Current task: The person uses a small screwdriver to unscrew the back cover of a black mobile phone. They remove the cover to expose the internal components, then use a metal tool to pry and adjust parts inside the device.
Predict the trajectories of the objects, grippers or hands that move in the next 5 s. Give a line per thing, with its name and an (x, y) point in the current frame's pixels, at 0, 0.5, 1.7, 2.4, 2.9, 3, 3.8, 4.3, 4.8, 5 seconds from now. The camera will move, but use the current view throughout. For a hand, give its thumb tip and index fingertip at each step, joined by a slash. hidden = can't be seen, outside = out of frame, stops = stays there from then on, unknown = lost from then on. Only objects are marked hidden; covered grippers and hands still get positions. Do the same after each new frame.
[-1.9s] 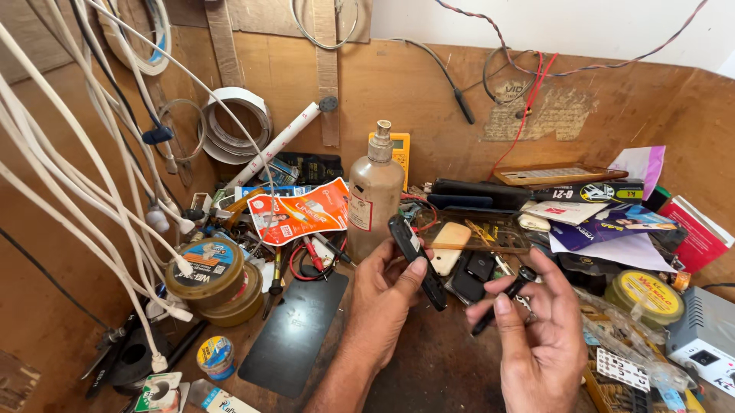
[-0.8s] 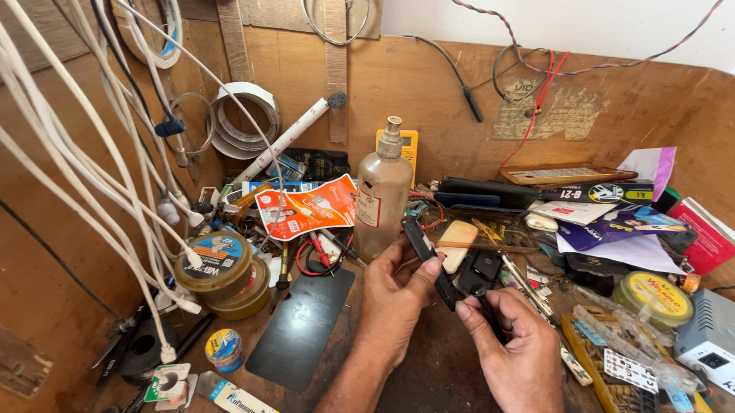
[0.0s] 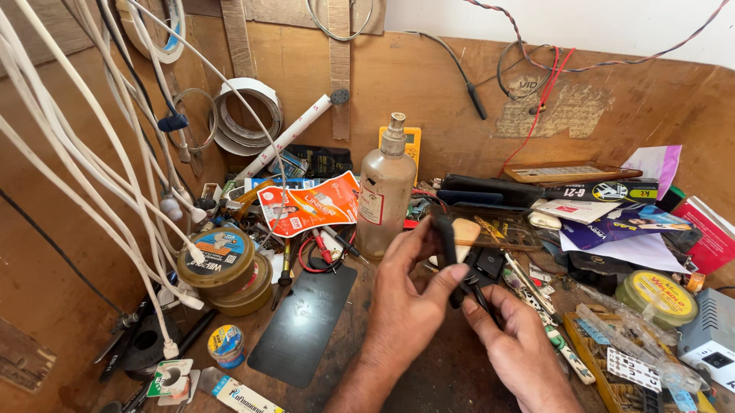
black mobile phone: (447, 259) (417, 259) (431, 328) stops
small black screwdriver: (482, 302) (479, 307) (536, 277) (518, 265) (495, 263) (492, 262) (491, 263) (493, 263) (496, 260) (496, 257)
left hand: (463, 268)/(437, 216) (409, 247)/(423, 231) (450, 295)/(454, 272) (452, 298)/(456, 271) (450, 298)/(454, 273) stops
right hand: (467, 304)/(458, 305) (462, 309)/(468, 311) (532, 274)/(588, 241) (505, 268)/(557, 227) (478, 271)/(514, 226) (476, 271)/(514, 225) (478, 268)/(513, 226) (490, 263)/(512, 234) (491, 262)/(514, 217) (493, 257)/(516, 219)

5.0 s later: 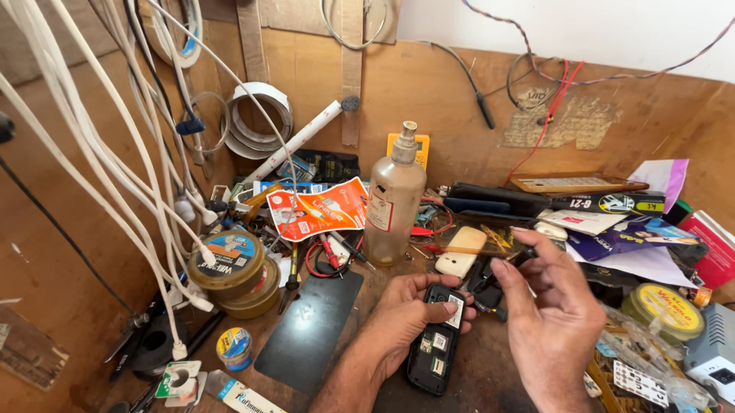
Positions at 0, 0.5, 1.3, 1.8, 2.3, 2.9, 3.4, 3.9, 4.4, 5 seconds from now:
small black screwdriver: (505, 266) (501, 266) (505, 265) (491, 256) (471, 263) (465, 261) (471, 261) (471, 256) (468, 258) (470, 250)
right hand: (502, 266)/(525, 229) (501, 268)/(522, 222) (493, 273)/(536, 221) (485, 266)/(525, 216) (458, 268)/(488, 224) (450, 269)/(476, 222) (460, 266)/(487, 219) (454, 260)/(483, 214) (460, 260)/(484, 210) (456, 263)/(482, 216)

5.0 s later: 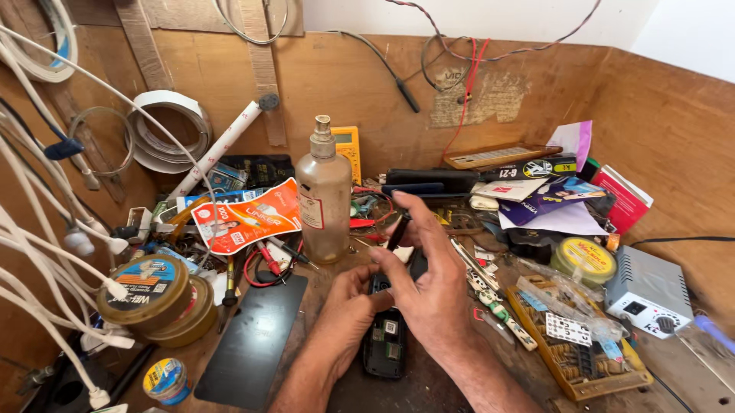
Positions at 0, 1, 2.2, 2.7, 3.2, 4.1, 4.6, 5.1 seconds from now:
black mobile phone: (386, 327) (388, 326) (385, 324) (357, 303) (383, 289) (358, 308) (362, 279) (359, 308)
small black screwdriver: (397, 233) (398, 234) (419, 233) (460, 260) (453, 261) (461, 249) (440, 257) (439, 259)
left hand: (397, 294)/(395, 271) (397, 292)/(395, 271) (396, 288)/(395, 267) (376, 272)/(363, 263) (376, 308)/(380, 288) (350, 273)/(368, 282) (366, 319)/(360, 272) (361, 345)/(339, 309)
right hand: (386, 248)/(403, 198) (393, 230)/(395, 182) (423, 236)/(443, 186) (466, 265)/(486, 226) (467, 267)/(483, 229) (466, 266)/(501, 225) (455, 286)/(454, 251) (450, 290)/(450, 255)

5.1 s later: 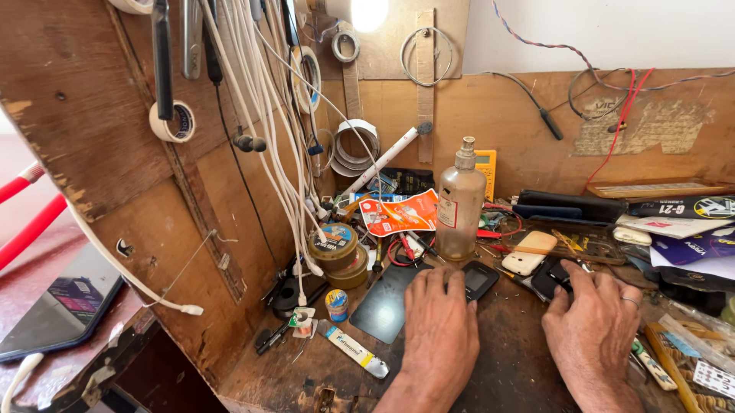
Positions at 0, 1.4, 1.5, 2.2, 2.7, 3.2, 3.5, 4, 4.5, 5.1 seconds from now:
black mobile phone: (474, 281) (492, 285) (492, 285) (504, 271) (486, 265) stops
small black screwdriver: (559, 279) (593, 308) stops
flat metal pry tool with white label: (354, 350) (526, 304) (540, 300) (566, 278) (538, 314) (533, 322) (539, 334) (526, 323) (530, 312) (525, 311)
left hand: (472, 306)/(459, 275) (490, 274)/(498, 262) (489, 283)/(481, 258) (513, 263)/(496, 253) (491, 260)/(471, 247) (491, 264)/(465, 239) (490, 261)/(470, 238) (490, 259)/(471, 239) (491, 258)/(473, 236) (487, 253)/(472, 234)
right hand: (561, 295)/(567, 265) (534, 293)/(527, 280) (546, 288)/(538, 279) (555, 278)/(553, 270) (528, 304)/(533, 287) (515, 306)/(522, 290) (525, 324)/(526, 302) (522, 313)/(525, 295) (519, 313)/(518, 305) (518, 303)/(518, 287)

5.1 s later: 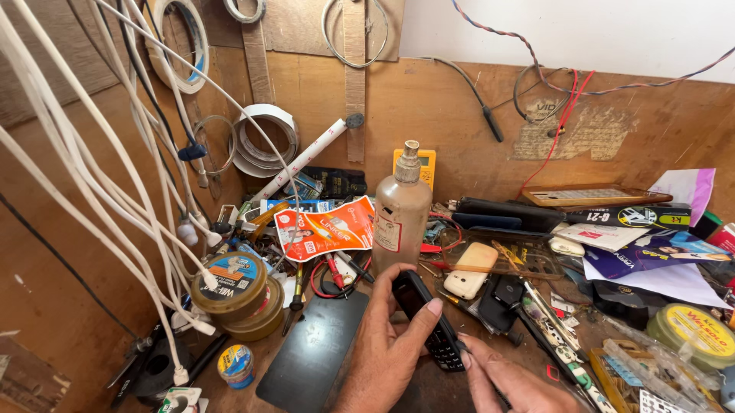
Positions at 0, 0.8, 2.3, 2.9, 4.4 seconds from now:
black mobile phone: (428, 320) (428, 322) (440, 337) stops
flat metal pry tool with white label: (478, 367) (487, 368) (498, 352) (497, 362) (479, 354)
left hand: (434, 302)/(412, 270) (450, 329)/(409, 267) (462, 352)/(419, 269) (468, 376)/(427, 274) (465, 370)/(425, 281)
right hand: (470, 356)/(469, 336) (473, 357)/(475, 338) (487, 350)/(491, 328) (474, 351)/(481, 332) (458, 338)/(458, 323)

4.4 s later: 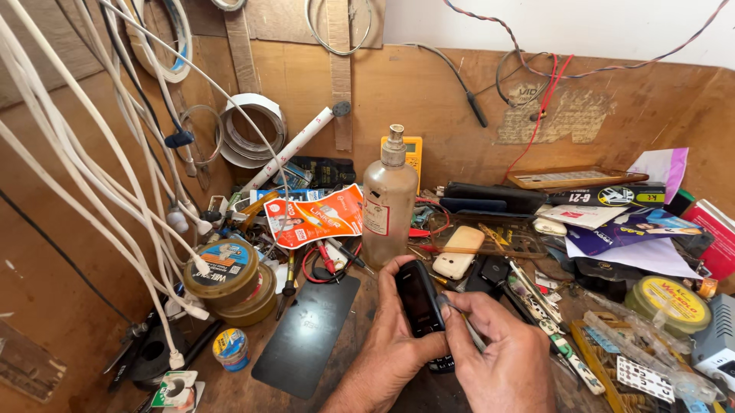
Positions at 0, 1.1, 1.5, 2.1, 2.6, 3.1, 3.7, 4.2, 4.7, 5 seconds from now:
black mobile phone: (426, 314) (426, 317) (431, 325) (426, 317) (412, 306) stops
flat metal pry tool with white label: (466, 327) (450, 284) (466, 307) (463, 331) (478, 361) (474, 364) (463, 363) (463, 353) (463, 342) (470, 346)
left hand: (453, 341)/(414, 261) (451, 345)/(417, 261) (462, 357)/(422, 265) (450, 343)/(416, 256) (427, 310)/(391, 256) (426, 311)/(388, 252) (432, 309)/(383, 249) stops
right hand: (446, 313)/(446, 300) (433, 277)/(429, 278) (446, 296)/(442, 293) (455, 326)/(452, 324) (460, 344)/(464, 335) (455, 348)/(461, 333) (449, 344)/(457, 323) (453, 345)/(460, 327) (451, 340)/(449, 331) (455, 342)/(453, 330)

